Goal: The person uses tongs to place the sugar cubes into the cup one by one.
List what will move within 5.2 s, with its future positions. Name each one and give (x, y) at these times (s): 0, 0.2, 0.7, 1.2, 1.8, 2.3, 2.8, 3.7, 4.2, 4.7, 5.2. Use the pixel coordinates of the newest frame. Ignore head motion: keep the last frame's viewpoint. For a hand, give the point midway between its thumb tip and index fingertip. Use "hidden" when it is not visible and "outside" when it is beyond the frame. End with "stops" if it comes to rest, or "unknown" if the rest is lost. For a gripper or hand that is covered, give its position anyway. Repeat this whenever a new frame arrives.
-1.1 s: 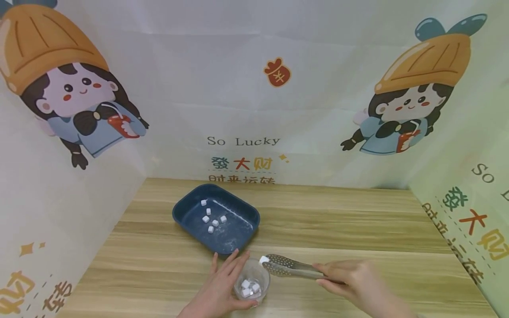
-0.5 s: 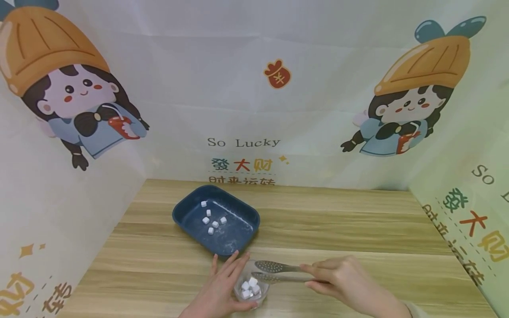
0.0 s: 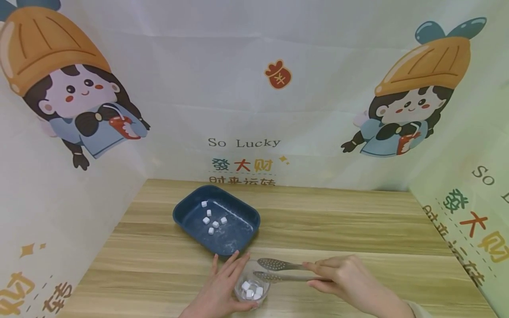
metal tongs: (289, 272) (291, 271) (293, 265) (291, 254) (282, 232) (270, 213) (251, 203) (237, 204) (238, 211) (237, 214) (235, 217)
right hand: (295, 266) (297, 264) (298, 258) (294, 248) (286, 229) (274, 212) (258, 201) (239, 199) (241, 203) (239, 209) (238, 210)

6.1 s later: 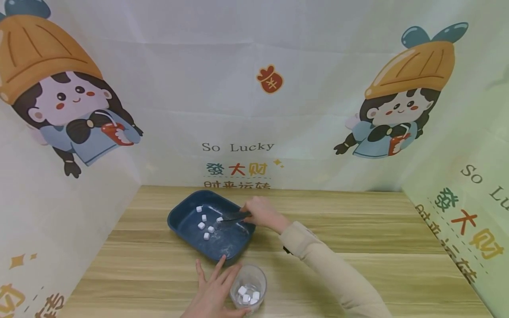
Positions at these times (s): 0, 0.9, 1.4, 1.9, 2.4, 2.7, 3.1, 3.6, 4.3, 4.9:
metal tongs: (234, 216) (239, 211) (248, 207) (266, 210) (292, 211) (315, 214) (340, 234) (320, 262) (289, 277) (289, 276)
white sugar cube: (220, 219) (219, 207) (225, 199) (238, 198) (262, 195) (284, 194) (301, 211) (275, 249) (250, 279) (242, 287)
right hand: (237, 213) (242, 208) (252, 207) (268, 211) (294, 215) (314, 218) (337, 236) (321, 260) (292, 271) (291, 269)

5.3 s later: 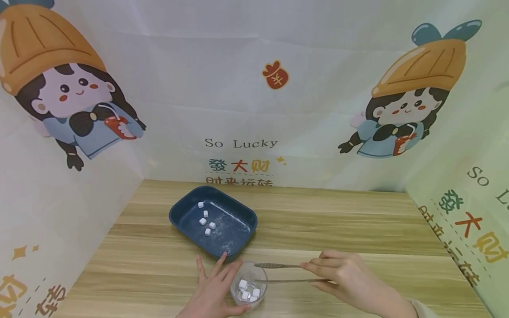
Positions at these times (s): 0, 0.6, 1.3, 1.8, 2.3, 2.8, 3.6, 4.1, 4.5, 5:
metal tongs: (293, 273) (300, 267) (308, 242) (305, 221) (292, 204) (279, 195) (249, 189) (239, 197) (231, 208) (227, 217)
right hand: (295, 266) (299, 262) (307, 241) (305, 221) (292, 206) (279, 196) (253, 188) (242, 194) (235, 204) (232, 212)

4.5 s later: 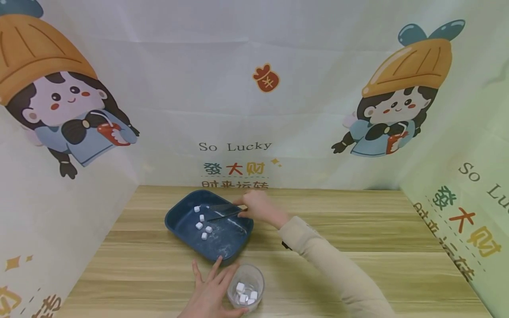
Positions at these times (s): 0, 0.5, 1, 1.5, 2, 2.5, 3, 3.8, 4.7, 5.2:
metal tongs: (227, 211) (223, 220) (223, 225) (223, 225) (226, 220) (230, 215) (237, 207) (258, 199) (315, 205) (329, 234)
white sugar cube: (208, 230) (208, 230) (209, 228) (209, 228) (209, 225) (210, 217) (212, 202) (229, 186) (278, 181) (283, 214)
right hand: (231, 207) (228, 215) (228, 218) (228, 218) (230, 216) (235, 212) (241, 205) (260, 200) (316, 210) (328, 234)

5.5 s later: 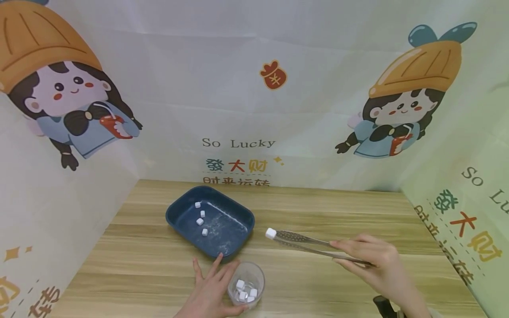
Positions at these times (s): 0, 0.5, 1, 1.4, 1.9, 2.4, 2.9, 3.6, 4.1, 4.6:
metal tongs: (319, 246) (300, 258) (287, 266) (287, 265) (286, 265) (288, 257) (289, 243) (282, 217) (268, 193) (244, 185)
white sugar cube: (271, 233) (255, 255) (247, 269) (253, 271) (254, 290) stops
right hand: (323, 245) (303, 254) (292, 258) (290, 258) (290, 257) (291, 249) (291, 238) (284, 216) (272, 197) (250, 187)

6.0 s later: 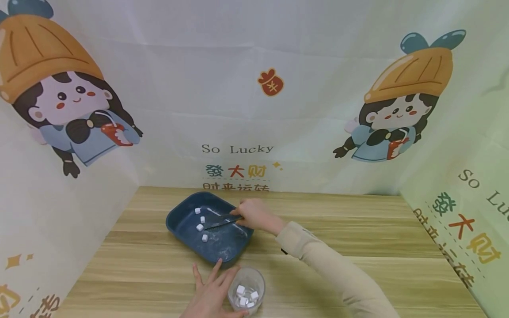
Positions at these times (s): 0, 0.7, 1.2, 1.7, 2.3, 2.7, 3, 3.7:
metal tongs: (222, 220) (219, 231) (216, 231) (217, 228) (224, 221) (228, 215) (230, 212) (242, 203)
white sugar cube: (204, 238) (204, 238) (206, 235) (205, 233) (208, 225) (211, 216) (212, 212) (221, 198)
right hand: (229, 215) (226, 223) (223, 223) (223, 221) (229, 216) (233, 212) (235, 209) (246, 202)

